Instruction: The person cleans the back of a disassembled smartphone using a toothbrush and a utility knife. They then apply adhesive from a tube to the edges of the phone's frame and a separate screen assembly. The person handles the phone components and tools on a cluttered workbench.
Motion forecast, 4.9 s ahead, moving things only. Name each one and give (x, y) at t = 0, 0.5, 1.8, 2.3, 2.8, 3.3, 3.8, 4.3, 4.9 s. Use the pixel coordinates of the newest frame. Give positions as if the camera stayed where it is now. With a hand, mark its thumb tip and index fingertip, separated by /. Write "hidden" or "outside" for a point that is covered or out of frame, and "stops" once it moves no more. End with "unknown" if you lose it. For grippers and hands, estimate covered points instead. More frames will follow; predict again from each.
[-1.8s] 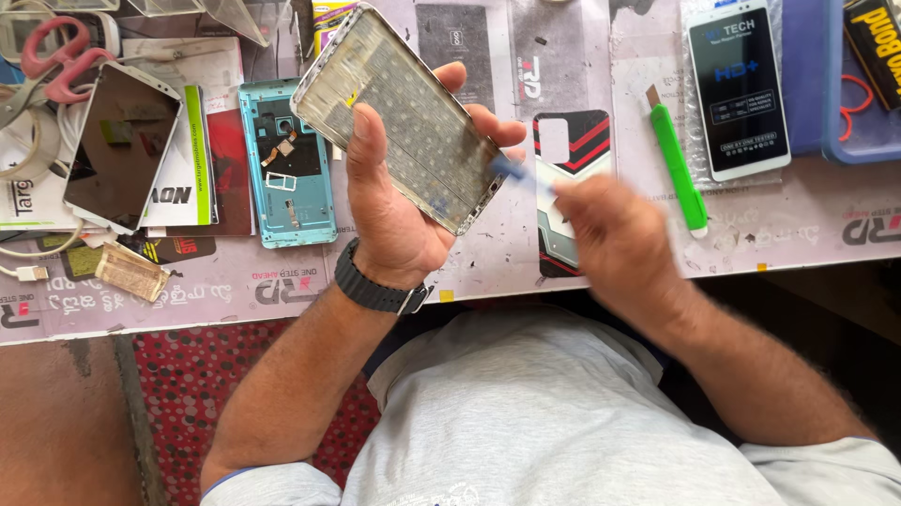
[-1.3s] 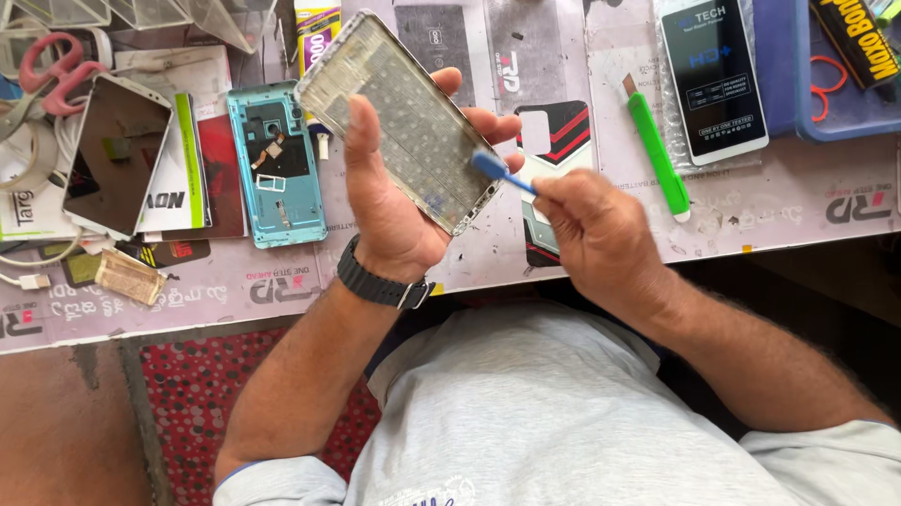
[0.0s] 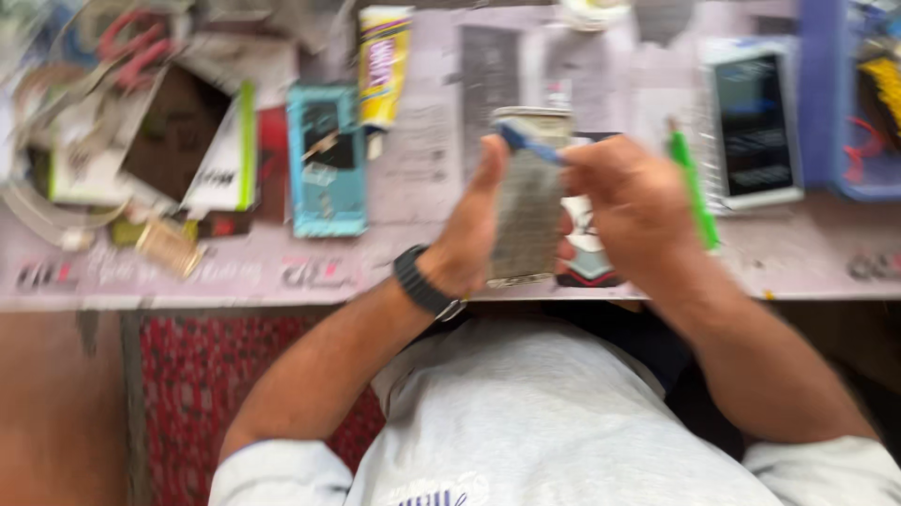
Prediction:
silver phone frame: (528, 197) (492, 167) (518, 190) (515, 210) (519, 218) (558, 188) (481, 178) (453, 177) (464, 175)
blue toothbrush: (556, 157) (450, 277) (539, 215) (639, 149) (629, 206) (630, 206) (632, 207) (618, 198) (615, 178)
left hand: (478, 144)/(574, 185) (439, 122)/(537, 148) (439, 137)/(566, 166) (443, 136)/(573, 196) (472, 150)/(562, 220) (402, 113)/(542, 169) (456, 165)/(481, 100) (402, 141)/(475, 121) (436, 139)/(488, 117)
right hand: (576, 178)/(571, 163) (506, 279)/(470, 258) (568, 240)/(541, 231) (633, 155)/(637, 138) (579, 222)/(606, 143) (631, 150)/(616, 128) (551, 229)/(537, 196) (621, 211)/(641, 196) (667, 189)/(692, 182)

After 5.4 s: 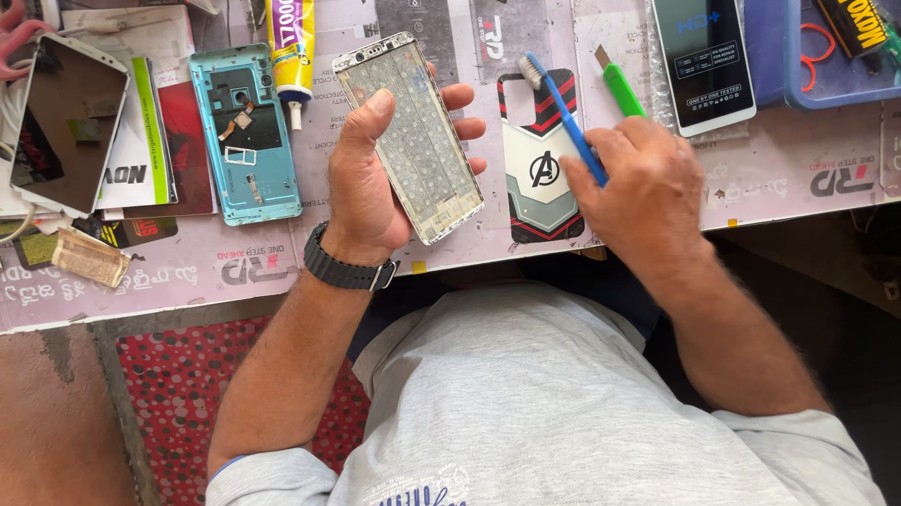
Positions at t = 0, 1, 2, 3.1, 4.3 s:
silver phone frame: (410, 138) (410, 129) (438, 120) (420, 174) (423, 132)
blue toothbrush: (574, 134) (574, 148) (588, 155) (588, 155) (548, 181)
small tan wrapper: (90, 257) (90, 257) (108, 210) hidden hidden
left hand: (375, 103)/(428, 68) (381, 87)/(435, 71) (423, 66)/(466, 69) (406, 132)/(441, 126) (416, 83)/(463, 102)
right hand: (572, 156)/(594, 145) (575, 172)/(588, 145) (119, 259)/(132, 259) outside (553, 203)/(529, 190)

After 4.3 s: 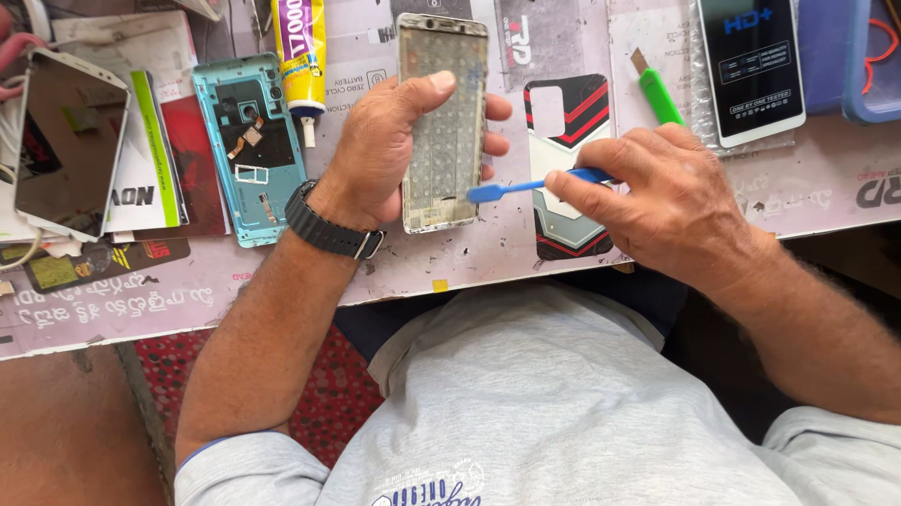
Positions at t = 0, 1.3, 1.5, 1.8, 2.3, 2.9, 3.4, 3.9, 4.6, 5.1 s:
silver phone frame: (442, 124) (462, 164) (462, 166) (465, 188) (453, 188) (487, 223) (507, 133) (435, 140) (456, 158) (455, 163)
blue toothbrush: (574, 177) (524, 103) (533, 95) (550, 147) (694, 89) (652, 98) stops
green utility knife: (660, 101) (660, 101) (660, 101) (660, 101) (660, 101) (660, 101) (660, 101) (660, 101) (633, 133) (608, 244)
left hand: (435, 72)/(484, 89) (368, 55)/(526, 120) (366, 60)/(533, 122) (381, 66)/(538, 136) (380, 86)/(518, 135) (443, 99)/(564, 184) (379, 112)/(477, 104) (452, 153)/(450, 124) (432, 152)/(432, 112) (438, 169)/(439, 114)
right hand: (578, 197)/(553, 184) (565, 133)/(536, 111) (575, 119)/(545, 104) (572, 122)/(549, 137) (713, 108)/(724, 79) (565, 157)/(550, 118) (618, 115)/(589, 93) (570, 184)/(579, 170) (643, 158)/(641, 130) (533, 248)/(527, 227)

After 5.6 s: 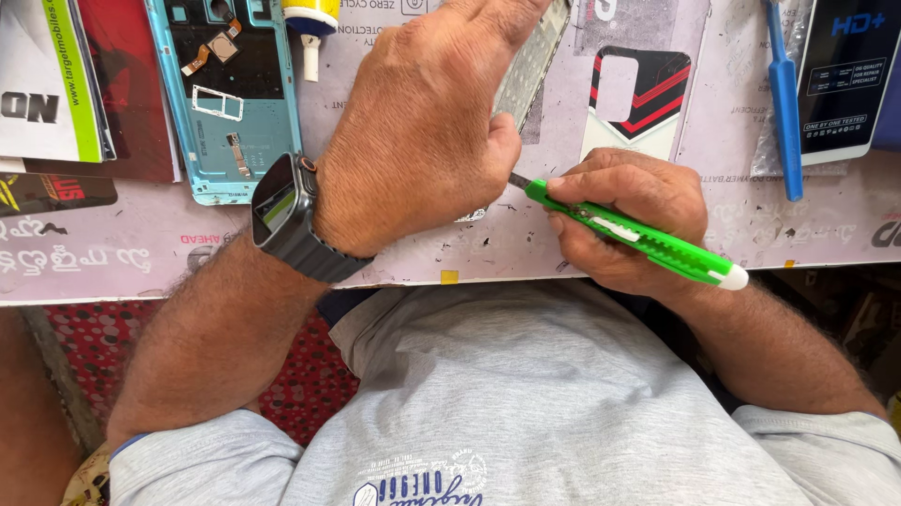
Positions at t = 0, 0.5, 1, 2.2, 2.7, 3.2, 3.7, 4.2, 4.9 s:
silver phone frame: (524, 84) (520, 86) (523, 85) (516, 94) (517, 89) (518, 98) (517, 95) (538, 118) (559, 109)
green utility knife: (631, 232) (608, 209) (624, 186) (677, 149) (689, 128) (689, 109) (748, 127) (753, 151) (765, 126)
left hand: (484, 110)/outside (491, 119)/outside (483, 113)/outside (491, 118)/outside (489, 119)/outside (496, 116)/outside (494, 111)/outside (534, 122)/outside (550, 115)/outside
right hand: (555, 204)/(559, 187) (545, 205)/(543, 189) (556, 187)/(556, 165) (577, 146)/(581, 127) (592, 115)/(601, 93) (603, 75)/(607, 58) (631, 96)/(659, 73) (736, 136)/(734, 118) (688, 210)/(728, 173)

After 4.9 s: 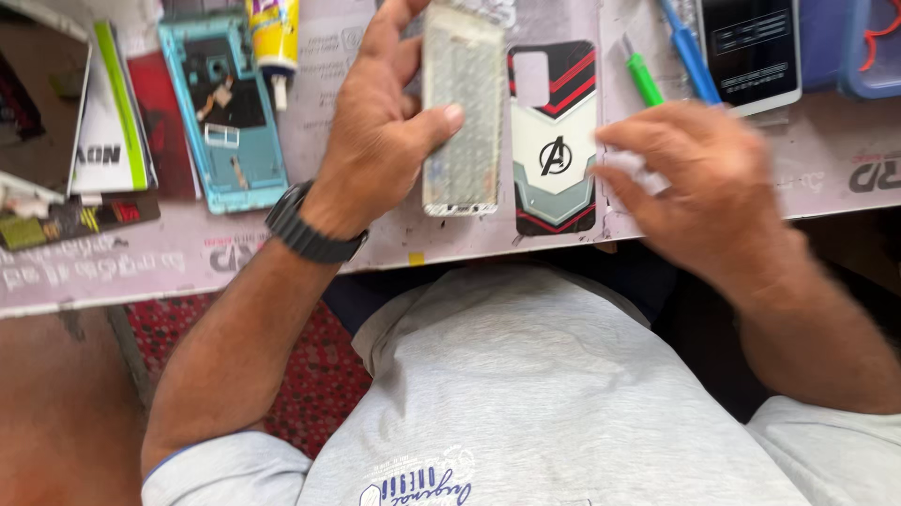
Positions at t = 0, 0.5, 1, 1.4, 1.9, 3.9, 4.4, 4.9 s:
silver phone frame: (463, 110) (489, 85) (519, 114) (487, 89) (434, 154) hidden (384, 18) (423, 78)
left hand: (455, 114)/outside (458, 130)/(431, 25) (435, 155)/(465, 97) (297, 46)/(403, 31) (283, 54)/(394, 1) unknown
right hand: (590, 170)/(607, 131) (533, 112)/(531, 66) (593, 55)/(580, 33) (550, 145)/(582, 133) (489, 225)/(501, 227) (386, 188)/(388, 73) (370, 300)/(306, 185) (444, 413)/(373, 323)

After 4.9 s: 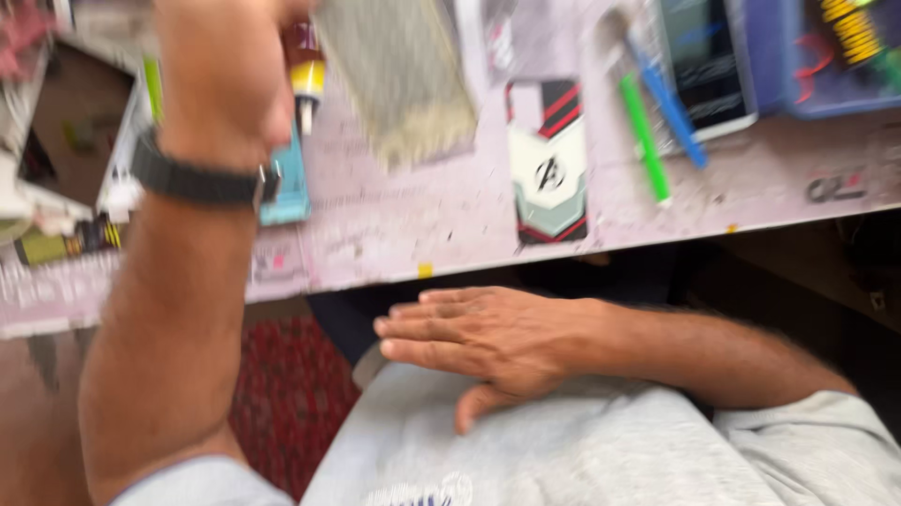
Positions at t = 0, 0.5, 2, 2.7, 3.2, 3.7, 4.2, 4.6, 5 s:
silver phone frame: (448, 105) (478, 152) (484, 168) (474, 158) (437, 214) stops
yellow T7000 adhesive tube: (306, 67) (306, 67) (327, 14) (360, 48) (467, 166) (550, 239) (559, 245) (593, 208) (567, 168)
right hand: (470, 412)/(400, 323) (576, 114)/(564, 89) (528, 147)/(544, 117) (494, 220)/(503, 163) (513, 233)/(489, 172) (550, 248)/(535, 217) (562, 259)/(547, 221) (577, 219)/(587, 170) (634, 75)/(683, 45)

